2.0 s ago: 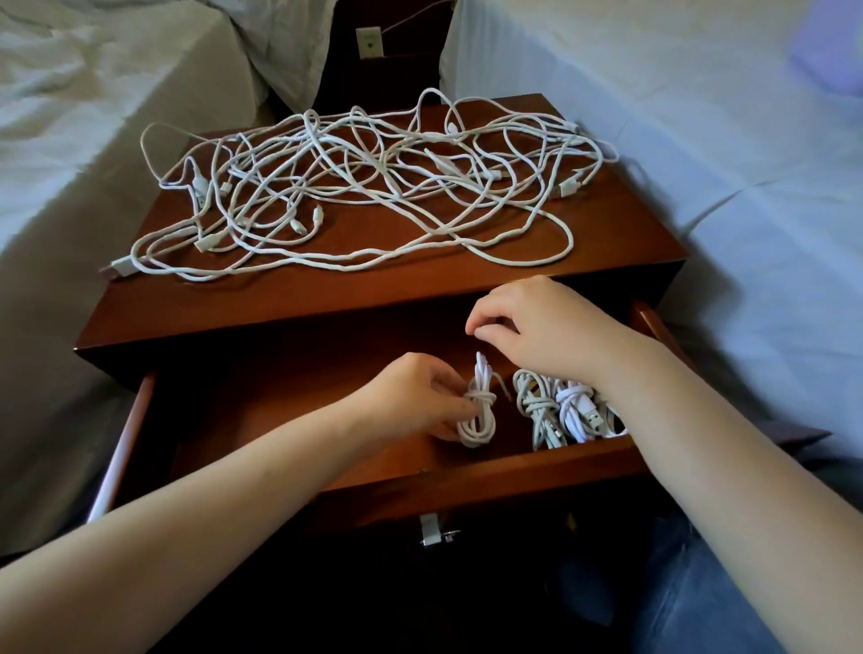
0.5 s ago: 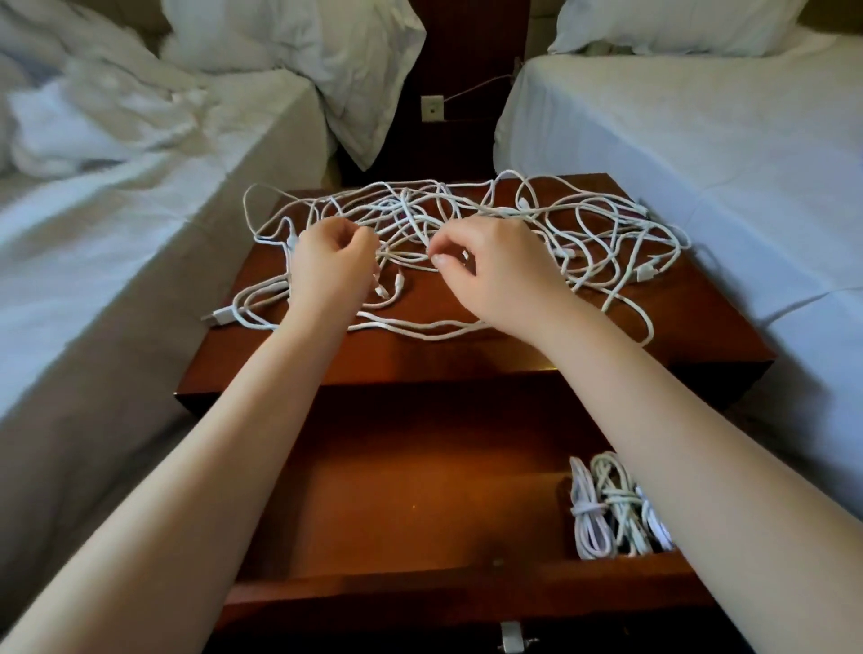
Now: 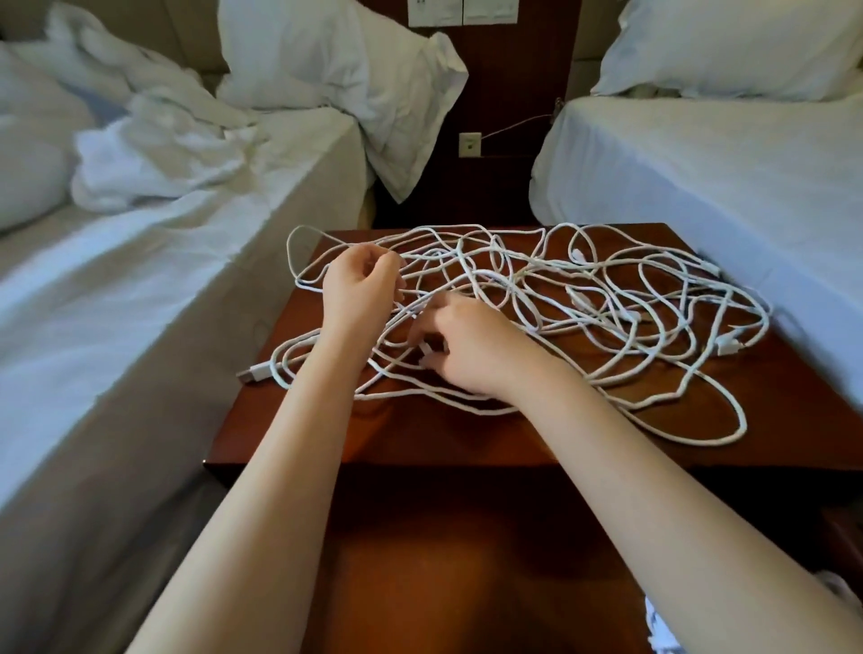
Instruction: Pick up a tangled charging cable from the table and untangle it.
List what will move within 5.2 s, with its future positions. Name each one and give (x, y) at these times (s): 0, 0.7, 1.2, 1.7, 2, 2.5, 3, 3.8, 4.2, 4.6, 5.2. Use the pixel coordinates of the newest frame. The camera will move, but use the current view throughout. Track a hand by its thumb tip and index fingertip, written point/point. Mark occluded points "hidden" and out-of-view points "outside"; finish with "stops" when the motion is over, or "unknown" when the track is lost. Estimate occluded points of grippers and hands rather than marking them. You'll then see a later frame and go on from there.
off-white charging cable: (407, 303) (434, 209) (441, 209) (498, 224) (510, 222) (465, 219) (382, 261) (497, 236) (470, 241) (421, 219) (351, 251)
left hand: (392, 261)/(404, 272) (397, 192)/(414, 250) (437, 218)/(451, 256) (503, 241)/(494, 300) (522, 261)/(521, 313) (494, 197)/(502, 239) (345, 186)/(377, 207) (511, 265)/(491, 303) (497, 220)/(499, 272) (437, 171)/(462, 215) (319, 181)/(355, 217)
right hand: (420, 352)/(403, 337) (459, 236)/(454, 245) (488, 242)/(479, 225) (520, 206)/(505, 210) (533, 193)/(509, 193) (469, 277)/(483, 309) (441, 278)/(468, 299) (516, 197)/(505, 195) (481, 248)/(459, 242) (432, 277)/(438, 295) (438, 302)/(445, 321)

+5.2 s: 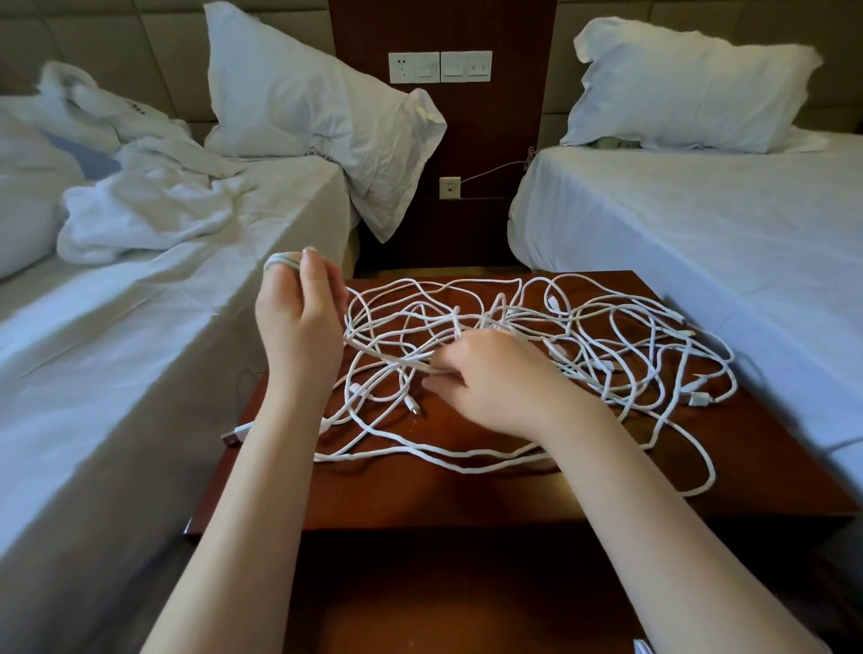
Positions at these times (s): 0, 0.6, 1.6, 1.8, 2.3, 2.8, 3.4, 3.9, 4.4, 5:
off-white charging cable: (337, 317) (455, 319) (394, 295) (343, 301) (349, 323) (405, 335) (464, 317) (433, 306) (386, 279) (314, 293)
left hand: (306, 253)/(340, 284) (446, 315)/(438, 366) (394, 249)/(407, 287) (329, 249)/(349, 275) (345, 289)/(353, 334) (402, 315)/(392, 353) (477, 306)/(456, 367) (466, 272)/(445, 326) (380, 230)/(412, 266) (299, 251)/(330, 267)
right hand: (420, 363)/(427, 378) (487, 291)/(474, 283) (410, 356)/(407, 349) (401, 365)/(384, 356) (401, 363)/(420, 381) (442, 315)/(456, 322) (508, 254)/(506, 261) (464, 290)/(444, 300) (420, 345)/(415, 338) (399, 389)/(396, 397)

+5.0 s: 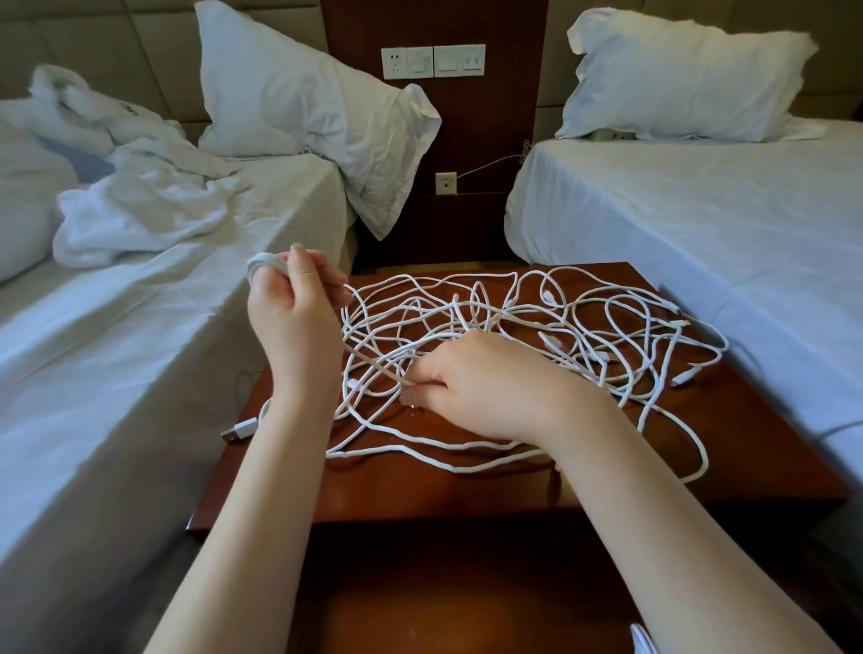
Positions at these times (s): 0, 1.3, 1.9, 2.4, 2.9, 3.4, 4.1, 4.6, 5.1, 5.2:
off-white charging cable: (307, 290) (433, 330) (450, 335) (449, 288) (429, 307) (381, 294) (376, 281) (438, 304) (496, 367) (499, 368)
left hand: (291, 249)/(323, 263) (451, 302)/(434, 357) (452, 273)/(435, 340) (443, 274)/(438, 287) (392, 272)/(397, 315) (331, 266)/(360, 292) (322, 237)/(354, 284) (399, 247)/(414, 302) (499, 316)/(503, 351) (503, 324)/(505, 358)
right hand: (394, 383)/(392, 392) (478, 274)/(462, 287) (452, 298)/(458, 321) (484, 255)/(478, 287) (466, 270)/(463, 298) (403, 343)/(411, 375) (452, 320)/(471, 360) (445, 333)/(465, 369) (479, 309)/(485, 329) (478, 302)/(483, 320)

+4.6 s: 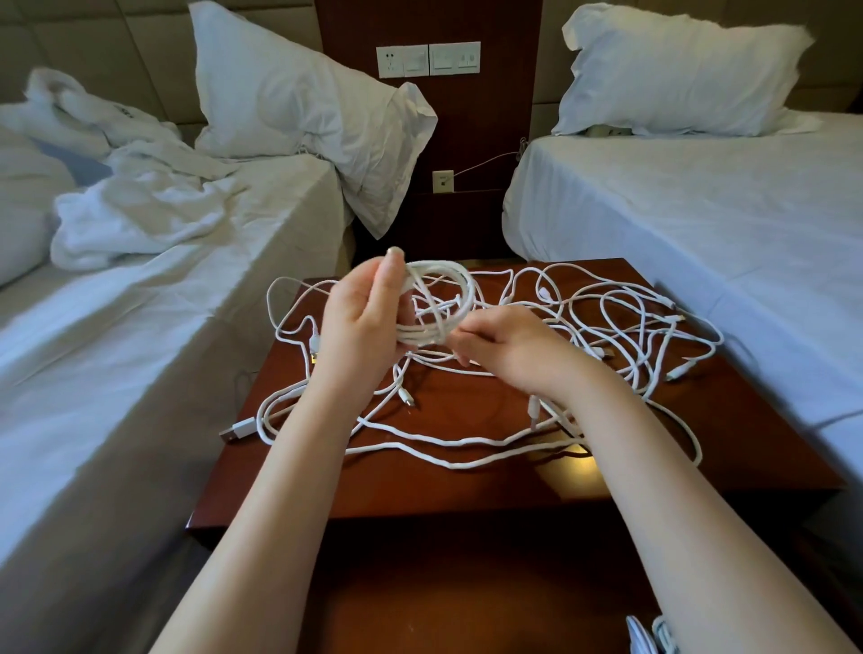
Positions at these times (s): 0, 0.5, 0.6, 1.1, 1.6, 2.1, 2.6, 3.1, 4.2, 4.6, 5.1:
off-white charging cable: (431, 302) (490, 364) (493, 365) (469, 336) (425, 313) (410, 298) (469, 325) (473, 356) (427, 298) (445, 306) (459, 304)
left hand: (392, 246)/(408, 301) (492, 313)/(496, 348) (496, 322)/(498, 355) (463, 310)/(466, 342) (400, 289)/(408, 319) (385, 257)/(382, 290) (460, 275)/(448, 304) (478, 317)/(458, 336) (389, 276)/(395, 300) (407, 261)/(427, 310) (446, 289)/(443, 299)
right hand: (440, 331)/(460, 367) (473, 307)/(479, 327) (472, 300)/(477, 318) (481, 271)/(488, 295) (443, 308)/(446, 337) (411, 363)/(397, 356) (477, 321)/(460, 336) (487, 306)/(488, 309) (444, 300)/(451, 307) (456, 295)/(461, 304) (474, 288)/(470, 305)

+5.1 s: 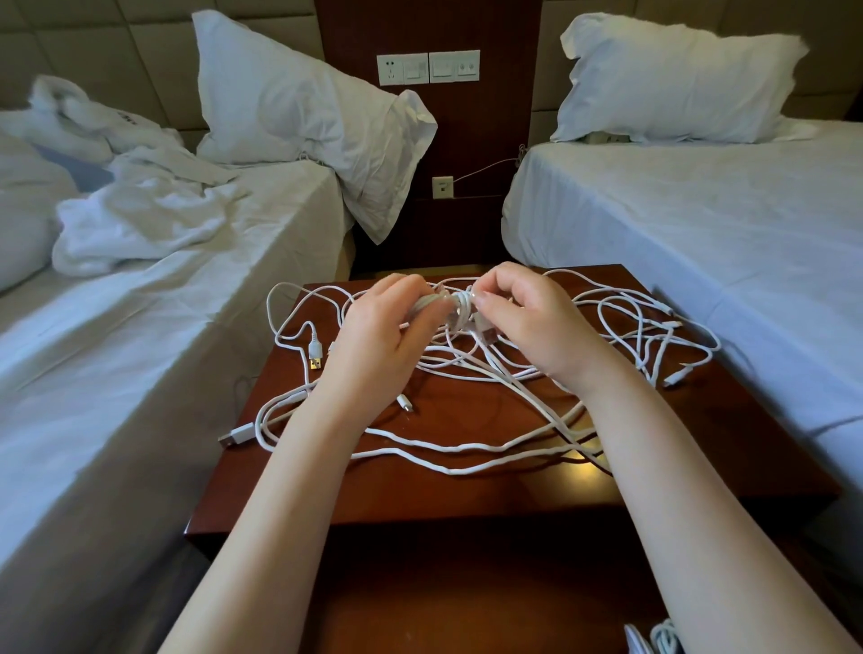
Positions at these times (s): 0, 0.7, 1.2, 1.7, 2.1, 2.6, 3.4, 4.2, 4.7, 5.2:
off-white charging cable: (457, 310) (439, 338) (431, 341) (425, 324) (420, 318) (424, 321) (433, 324) (451, 370) (471, 435) (565, 577)
left hand: (444, 295)/(441, 306) (430, 311)/(426, 324) (419, 318)/(410, 333) (410, 293)/(413, 317) (398, 286)/(397, 314) (404, 282)/(400, 313) (410, 285)/(408, 318) (428, 343)/(427, 350) (437, 397)/(448, 390) (545, 521)/(558, 515)
right hand: (472, 294)/(468, 312) (450, 327)/(456, 327) (443, 331)/(452, 327) (441, 323)/(447, 322) (457, 328)/(433, 285) (442, 328)/(439, 309) (434, 334)/(441, 316) (448, 380)/(449, 347) (522, 419)/(488, 398) (558, 450)/(529, 437)

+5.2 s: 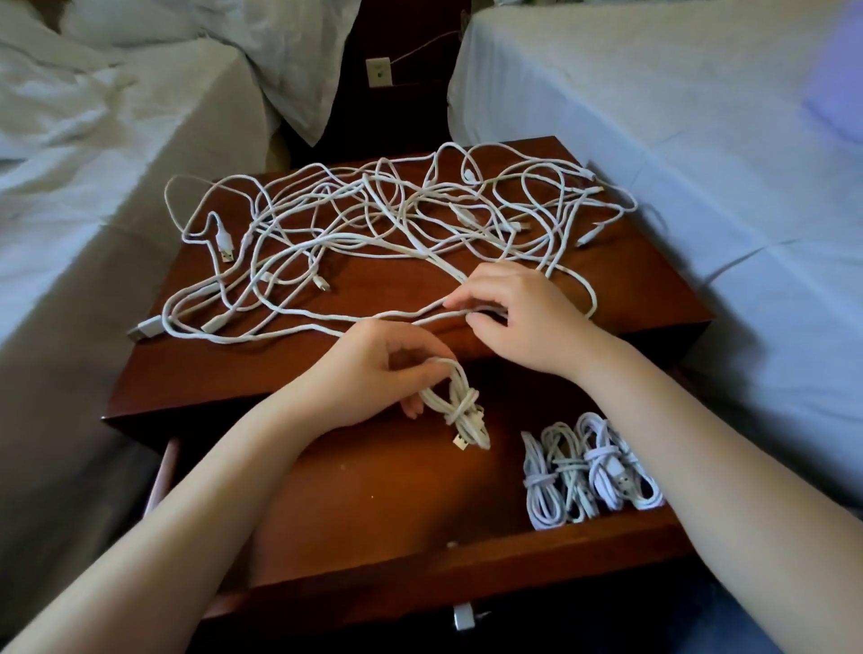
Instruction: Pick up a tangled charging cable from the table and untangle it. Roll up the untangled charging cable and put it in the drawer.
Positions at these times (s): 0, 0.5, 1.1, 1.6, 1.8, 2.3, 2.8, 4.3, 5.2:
off-white charging cable: (457, 403) (496, 476) (502, 487) (499, 489) (500, 490) (502, 477) stops
long white charging cable: (418, 253) (418, 253) (418, 253) (418, 253) (418, 253) (418, 253) (412, 250) (384, 235) (359, 250)
left hand: (448, 366)/(461, 361) (503, 431)/(508, 422) (500, 445)/(504, 439) (503, 446)/(507, 440) (502, 447)/(506, 434) (481, 393)/(489, 389) (357, 207)/(373, 216) (285, 177)/(289, 194) (270, 205)/(269, 203)
right hand: (469, 310)/(442, 302) (458, 319)/(438, 307) (456, 319)/(437, 308) (457, 319)/(440, 308) (456, 320)/(438, 308) (460, 308)/(438, 292) (438, 257)/(421, 243) (438, 175)/(433, 187) (307, 280)/(326, 262)

